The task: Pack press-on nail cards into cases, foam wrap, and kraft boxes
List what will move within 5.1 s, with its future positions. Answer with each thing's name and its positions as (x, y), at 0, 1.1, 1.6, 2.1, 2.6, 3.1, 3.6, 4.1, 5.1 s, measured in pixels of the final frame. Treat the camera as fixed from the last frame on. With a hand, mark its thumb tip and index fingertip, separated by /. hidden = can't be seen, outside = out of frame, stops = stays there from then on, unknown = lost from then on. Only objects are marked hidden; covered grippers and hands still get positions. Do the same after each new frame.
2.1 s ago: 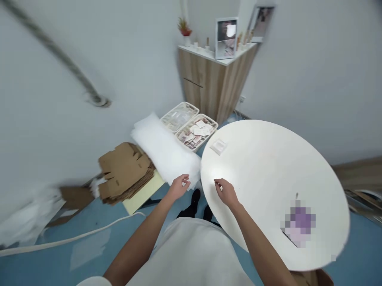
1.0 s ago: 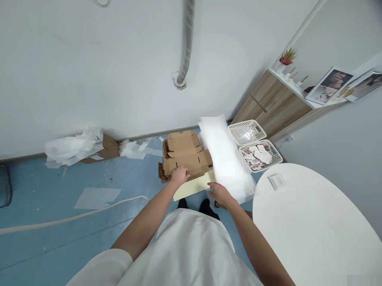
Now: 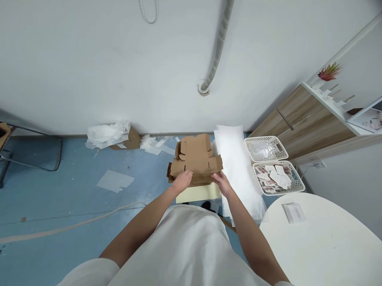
kraft cardboard mailer box: (196, 157) (204, 166) (267, 207) outside outside outside outside outside outside
left hand: (190, 177)/(193, 177) (191, 168)/(183, 157) (229, 191)/(230, 189) (291, 264)/(291, 261) (299, 272)/(299, 258) outside outside (284, 283)/outside outside
right hand: (214, 174)/(212, 169) (235, 182)/(236, 172) (290, 259)/(289, 249) outside outside outside outside outside outside

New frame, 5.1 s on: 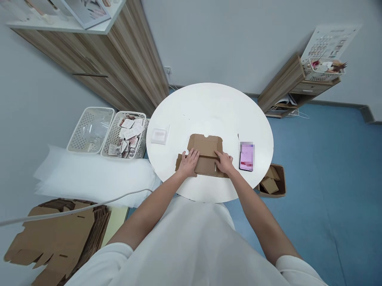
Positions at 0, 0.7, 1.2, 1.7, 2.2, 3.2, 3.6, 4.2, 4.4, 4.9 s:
left hand: (196, 176)/(201, 153) (186, 175)/(170, 159) (180, 172)/(180, 166) (187, 171)/(184, 164) (185, 168)/(184, 165) (191, 169)/(188, 160) (196, 177)/(197, 154) stops
right hand: (218, 161)/(216, 151) (205, 178)/(203, 158) (204, 178)/(202, 160) (201, 179)/(201, 160) (200, 184)/(200, 161) unknown

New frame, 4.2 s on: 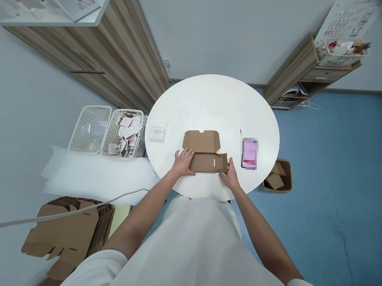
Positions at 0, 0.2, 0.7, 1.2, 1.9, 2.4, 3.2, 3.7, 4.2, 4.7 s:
kraft cardboard mailer box: (202, 152) (203, 151) (203, 151) (202, 150) (203, 149) (205, 150) (205, 138) (206, 139) (203, 135) (204, 135)
right hand: (222, 173)/(232, 158) (224, 170)/(225, 158) (223, 165)/(224, 155) (210, 168)/(214, 157) (217, 163)/(218, 160) (219, 162)/(220, 160) (219, 152)/(219, 150) (213, 150)/(220, 150) (189, 150)/(193, 141) (165, 138)/(169, 133)

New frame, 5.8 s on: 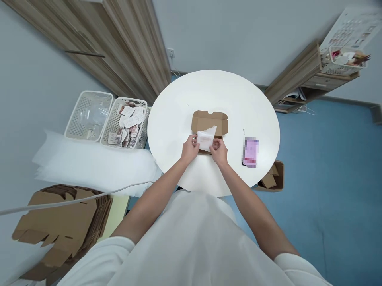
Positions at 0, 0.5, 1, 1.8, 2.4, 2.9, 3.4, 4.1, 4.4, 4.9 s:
kraft cardboard mailer box: (210, 127) (210, 127) (210, 127) (208, 132) (208, 134) (204, 149) (205, 152) (204, 155) stops
foam-wrapped nail case: (205, 140) (207, 145) (206, 145) (205, 148) (205, 148) (205, 148) hidden hidden hidden hidden
left hand: (198, 144)/(197, 136) (201, 150)/(203, 146) (202, 151)/(203, 150) (184, 117)/(190, 125) (186, 124)/(196, 130) (179, 137)/(191, 140) (190, 144)/(192, 146) (193, 159)/(187, 150) (191, 158)/(188, 152) (190, 163)/(193, 155)
right hand: (211, 147)/(212, 142) (214, 151)/(211, 146) (212, 151)/(210, 148) (234, 120)/(225, 126) (229, 132)/(222, 130) (226, 157)/(221, 145) (227, 156)/(221, 151) (218, 161)/(221, 158) (218, 161)/(220, 158) (220, 166)/(219, 158)

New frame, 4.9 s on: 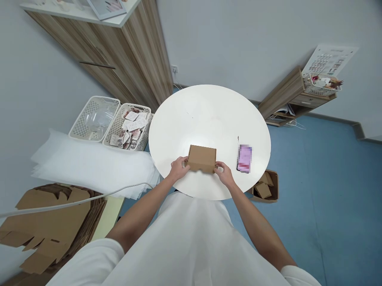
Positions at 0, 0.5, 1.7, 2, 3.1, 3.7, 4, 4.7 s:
kraft cardboard mailer box: (202, 159) (206, 156) (204, 149) (204, 150) (209, 169) (207, 171) (210, 171) (255, 192)
left hand: (188, 166)/(191, 158) (194, 158)/(195, 153) (194, 151)/(192, 142) (192, 144)/(190, 143) (199, 175)/(195, 170) (201, 178)/(199, 168) (199, 179)/(199, 169) (252, 197)/(249, 180)
right hand: (216, 170)/(215, 163) (224, 154)/(219, 155) (220, 149)/(218, 147) (220, 147)/(219, 148) (221, 178)/(224, 173) unknown

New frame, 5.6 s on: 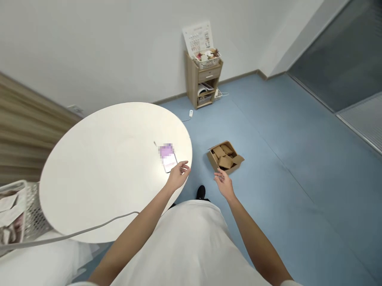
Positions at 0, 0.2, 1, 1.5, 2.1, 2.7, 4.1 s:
press-on nail card: hidden hidden hidden hidden outside outside (123, 198)
left hand: (189, 170)/(187, 163) (162, 184)/(162, 177) (46, 268)/(47, 262) outside outside outside (114, 208)/(118, 199)
right hand: (215, 177)/(217, 169) (196, 180)/(198, 173) (69, 232)/(71, 222) (1, 249)/outside outside outside (130, 190)/(135, 187)

